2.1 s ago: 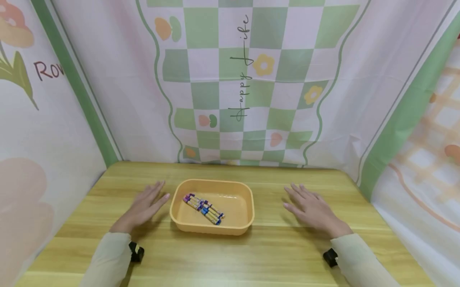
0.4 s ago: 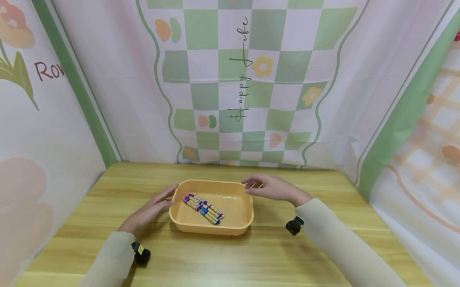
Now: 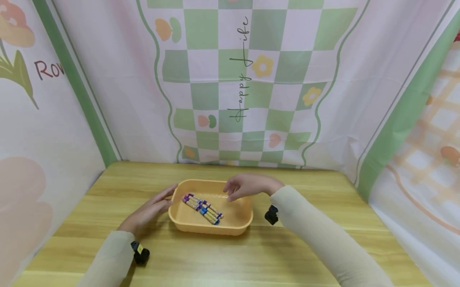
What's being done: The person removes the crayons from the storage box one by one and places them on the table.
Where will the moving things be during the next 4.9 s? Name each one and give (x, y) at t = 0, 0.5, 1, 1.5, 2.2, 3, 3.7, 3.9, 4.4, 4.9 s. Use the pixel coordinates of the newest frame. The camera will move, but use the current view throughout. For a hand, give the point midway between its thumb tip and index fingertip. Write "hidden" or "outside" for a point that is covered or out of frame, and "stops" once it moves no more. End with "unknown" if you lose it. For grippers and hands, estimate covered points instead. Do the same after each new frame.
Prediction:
peach crayon: (215, 211) (215, 211) (215, 212) (217, 210) (227, 192) (272, 192) (281, 201) stops
right hand: (236, 196) (224, 205) (225, 209) (228, 209) (237, 191) (283, 192) (292, 204) (292, 202) (276, 188) (238, 187)

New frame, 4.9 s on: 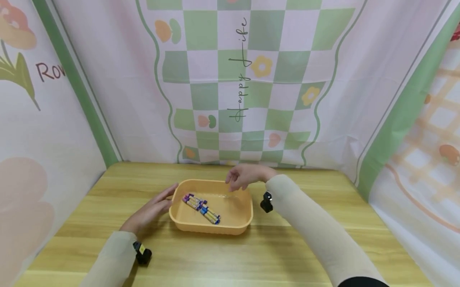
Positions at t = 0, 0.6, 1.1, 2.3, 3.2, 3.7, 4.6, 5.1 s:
white crayon: (212, 214) (212, 214) (212, 213) (227, 190) (277, 191) (284, 199) stops
right hand: (238, 187) (221, 201) (220, 209) (235, 190) (285, 191) (293, 199) (289, 192) (264, 180)

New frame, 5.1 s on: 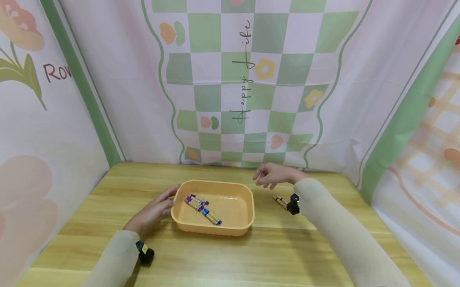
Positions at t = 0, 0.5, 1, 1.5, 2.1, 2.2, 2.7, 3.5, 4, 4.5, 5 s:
blue crayon: (213, 216) (213, 216) (213, 216) (213, 216) (214, 214) (214, 209) (225, 193) (278, 189) (289, 201) stops
right hand: (265, 182) (237, 187) (224, 205) (221, 213) (223, 211) (223, 208) (234, 193) (288, 189) (298, 202) (299, 202) (295, 195)

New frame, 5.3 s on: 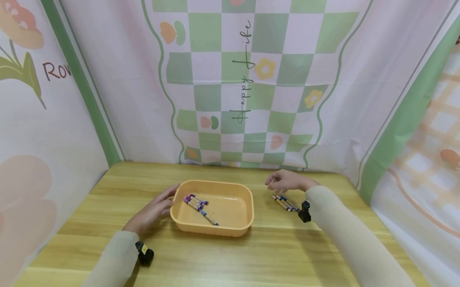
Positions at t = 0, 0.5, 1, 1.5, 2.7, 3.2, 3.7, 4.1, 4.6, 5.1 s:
light blue crayon: (209, 218) (209, 218) (209, 218) (210, 218) (219, 202) (238, 191) (272, 187) (292, 195) (295, 204) (294, 204)
right hand: (278, 186) (245, 186) (226, 202) (218, 214) (227, 200) (245, 189) (279, 186) (299, 194) (303, 202) (301, 195)

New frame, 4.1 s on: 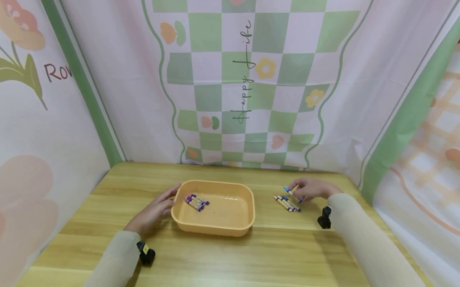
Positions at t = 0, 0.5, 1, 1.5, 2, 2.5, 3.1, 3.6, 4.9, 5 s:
light blue crayon: (293, 195) (296, 204) stops
dark purple crayon: (201, 200) (201, 200) (201, 200) (201, 200) (201, 200) (201, 200) (202, 200) (202, 201) (240, 182) (247, 181)
right hand: (300, 194) (304, 202) (302, 195) (277, 180) (243, 182) (218, 192) (213, 198) (215, 202) (252, 183) (260, 183)

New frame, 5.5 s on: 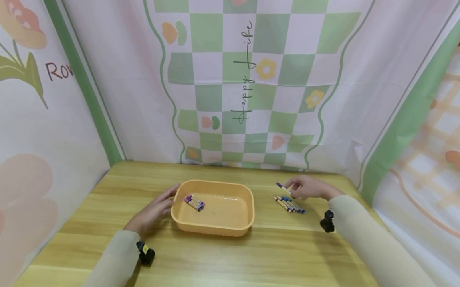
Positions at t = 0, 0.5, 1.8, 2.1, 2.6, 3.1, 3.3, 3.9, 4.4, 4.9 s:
dark purple crayon: (285, 190) (302, 203) (299, 205) (299, 205) (299, 205) (299, 205) (299, 205) (299, 205) (299, 205) hidden
magenta crayon: (196, 201) (196, 201) (196, 201) (196, 201) (196, 201) (196, 201) (197, 201) (198, 202) (206, 196) (235, 183)
right hand: (297, 192) (314, 207) (285, 184) (259, 179) (223, 193) (209, 199) (207, 200) (211, 203) (217, 196) (245, 183)

